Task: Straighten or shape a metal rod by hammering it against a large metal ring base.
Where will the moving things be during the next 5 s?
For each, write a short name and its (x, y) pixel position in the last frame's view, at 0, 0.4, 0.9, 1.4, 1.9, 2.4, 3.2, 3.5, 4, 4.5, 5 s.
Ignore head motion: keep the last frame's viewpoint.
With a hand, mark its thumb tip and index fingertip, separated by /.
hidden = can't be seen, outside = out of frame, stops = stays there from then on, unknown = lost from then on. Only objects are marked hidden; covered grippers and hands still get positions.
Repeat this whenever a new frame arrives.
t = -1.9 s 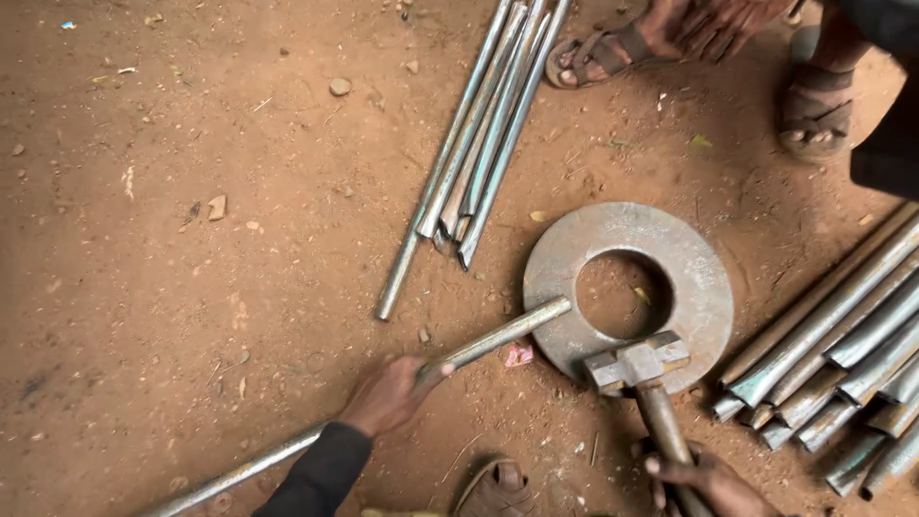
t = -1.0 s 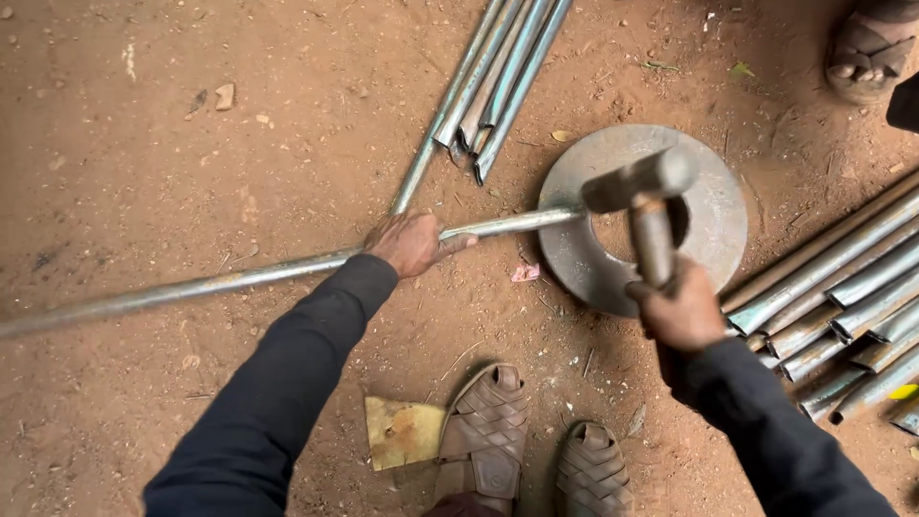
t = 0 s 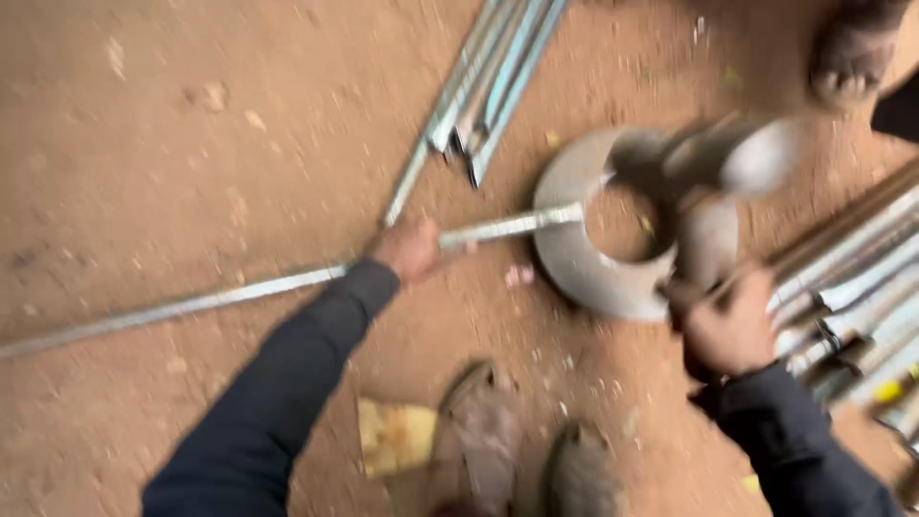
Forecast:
short sledgehammer with wooden handle: (709, 215) (693, 210) (672, 204) (650, 197) (643, 254) (695, 206) (653, 339) (648, 342) (691, 276) (758, 173) (649, 200)
long metal tube with teal patches: (287, 283) (293, 285) (298, 289) (280, 293) (285, 293) (287, 302) (289, 317) (291, 319) (298, 296) (280, 302) (288, 309)
left hand: (477, 262)/(434, 255) (480, 270)/(431, 275) (480, 266)/(435, 268) (470, 271)/(426, 271) (468, 277)/(430, 281) (473, 273)/(431, 274) (449, 285)/(436, 260) (474, 279)/(435, 288) (476, 269)/(427, 278) stops
right hand: (664, 293)/(694, 298) (698, 283)/(715, 273) (834, 230)/(855, 237) (635, 275)/(642, 263) (643, 332)/(653, 306) (656, 288)/(663, 286) (643, 397)/(658, 370) (639, 403)/(658, 379) (798, 334)/(812, 339) (700, 267)/(715, 268) (634, 283)/(648, 264)

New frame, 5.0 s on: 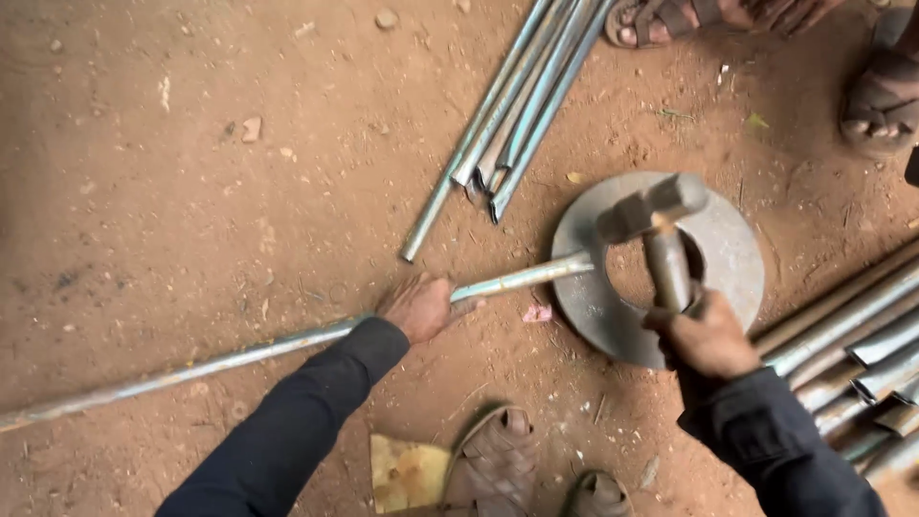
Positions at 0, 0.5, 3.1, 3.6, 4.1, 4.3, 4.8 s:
short sledgehammer with wooden handle: (661, 237) (648, 299) hidden (683, 371) (683, 359) (682, 361) (693, 357)
long metal tube with teal patches: (296, 342) (303, 336) (396, 75) stops
long metal tube with rust specks: (490, 96) (490, 96) (499, 38) (456, 146) (415, 248) (399, 288) (447, 268)
left hand: (481, 307)/(442, 313) (482, 308)/(445, 308) (446, 170)/(437, 152) unknown
right hand: (646, 321)/(660, 301) (648, 374)/(652, 359) unknown

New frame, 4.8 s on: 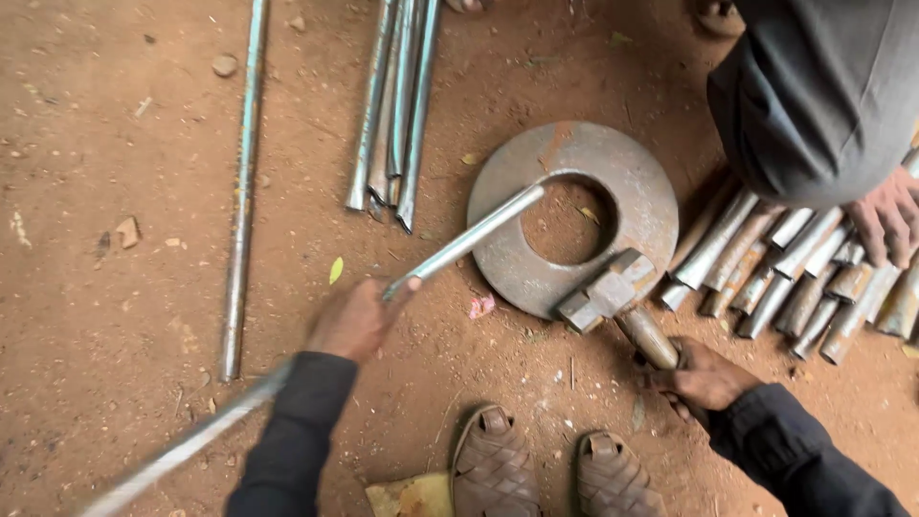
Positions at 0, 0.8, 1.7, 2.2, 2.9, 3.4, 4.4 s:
short sledgehammer with wooden handle: (625, 310) (628, 320) (627, 319) (630, 321) (629, 319) (624, 314) (607, 287)
long metal tube with rust specks: (337, 337) (338, 321) (324, 332) (271, 371) (254, 377) (242, 390) (244, 397)
left hand: (415, 284)/(392, 313) (437, 282)/(385, 302) (418, 298)/(373, 325) (375, 337)/(356, 330) (393, 324)/(371, 313) (447, 307)/(419, 299) (450, 294)/(411, 317)
right hand: (642, 381)/(657, 359) (645, 390)/(664, 365) (645, 389)/(659, 368) (647, 390)/(660, 366) (644, 388)/(661, 366) (638, 387)/(653, 369) (610, 373)/(626, 333)

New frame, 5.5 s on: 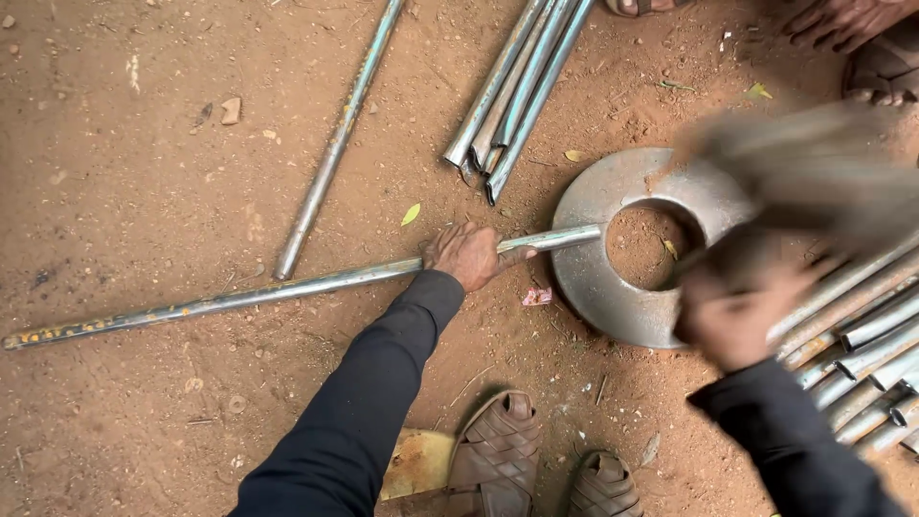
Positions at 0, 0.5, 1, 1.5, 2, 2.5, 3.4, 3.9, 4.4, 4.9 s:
short sledgehammer with wooden handle: (783, 201) (877, 175) (731, 161) (650, 210) (814, 140) (880, 177) (663, 214) (652, 226) (642, 320) (643, 316)
long metal tube with rust specks: (306, 286) (304, 287) (309, 286) (311, 284) (312, 288) (315, 288) (298, 294) (304, 287) (313, 287) (327, 305)
left hand: (534, 255)/(484, 262) (532, 253)/(480, 259) (528, 253)/(479, 262) (529, 257)/(483, 260) (532, 256)/(480, 265) (533, 254)/(479, 259) (529, 257)/(479, 264) (528, 254)/(479, 259) (520, 248)/(480, 259) (513, 271)/(493, 242)
right hand: (702, 262)/(710, 250) (796, 205)/(818, 205) (689, 270)/(702, 236) (649, 303)/(648, 270) (724, 249)/(724, 245) (774, 232)/(784, 248) (651, 293)/(663, 296) (645, 310)/(655, 284) (651, 375)/(661, 353) (658, 376)/(662, 344)

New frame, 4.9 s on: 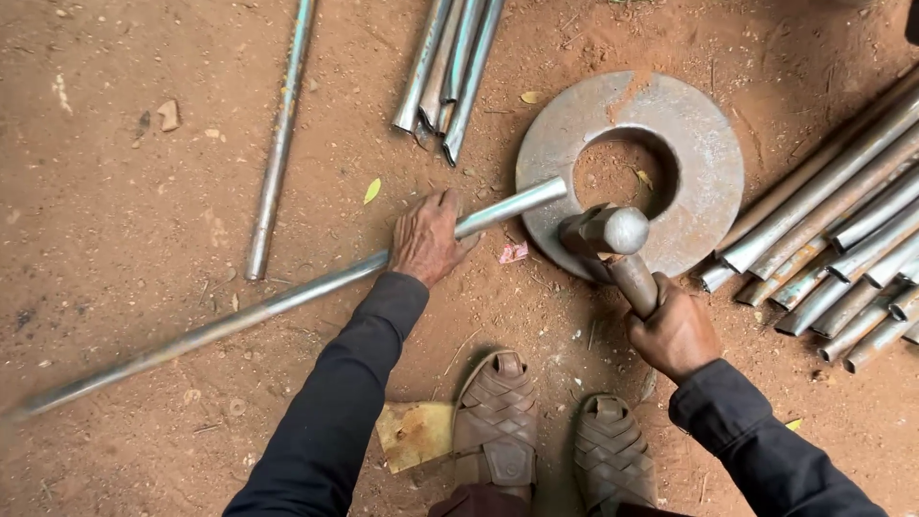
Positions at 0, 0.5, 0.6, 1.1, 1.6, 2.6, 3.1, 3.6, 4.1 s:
short sledgehammer with wooden handle: (620, 261) (626, 249) (652, 231) (696, 189) (840, 162) (592, 140) (615, 161) (618, 168) (639, 127)
long metal tube with rust specks: (293, 299) (282, 302) (280, 302) (283, 303) (278, 307) (279, 308) (269, 303) stops
left hand: (480, 235)/(455, 208) (508, 224)/(469, 231) (509, 223)/(469, 230) (512, 229)/(471, 238) (507, 225)/(464, 238) (507, 236)/(469, 241) (507, 235)/(467, 234) (506, 230)/(466, 235) (502, 226)/(462, 225)
right hand: (639, 321)/(642, 287) (621, 322)/(645, 288) (638, 306)/(661, 279) (678, 265)/(688, 245) (766, 192)/(766, 215) (625, 236)/(635, 202) (629, 252)/(634, 227) (627, 241)/(637, 215) (630, 225)/(636, 217)

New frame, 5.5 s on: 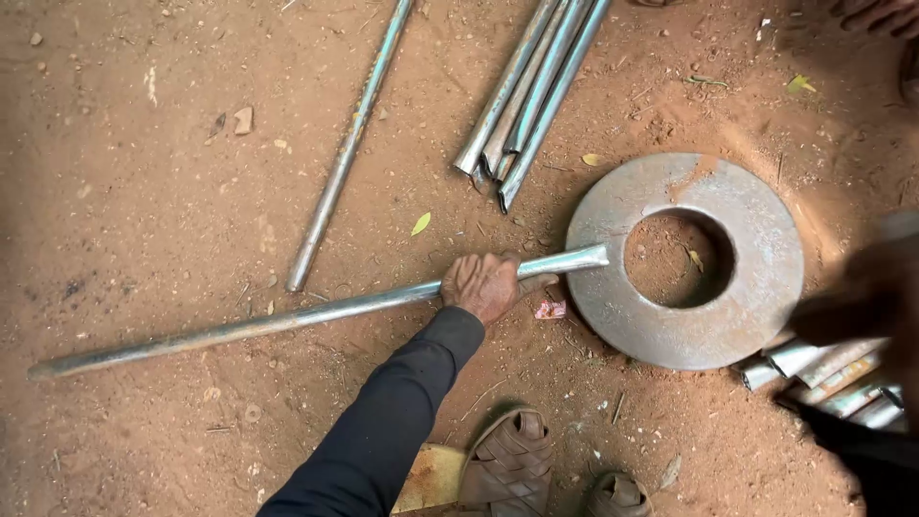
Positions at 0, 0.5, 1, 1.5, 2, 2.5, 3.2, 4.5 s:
short sledgehammer with wooden handle: hidden (826, 161) (695, 228) (662, 251) (673, 274) (664, 287) (672, 331) (713, 203)
long metal tube with rust specks: (320, 314) (326, 305) (325, 303) (333, 303) (314, 299) (317, 292) (363, 313) (315, 294)
left hand: (549, 279)/(504, 272) (551, 271)/(510, 267) (554, 271)/(514, 261) (557, 277)/(511, 270) (554, 283)/(503, 272) (553, 276)/(508, 262) (512, 294)/(492, 275) (562, 258)/(512, 262)

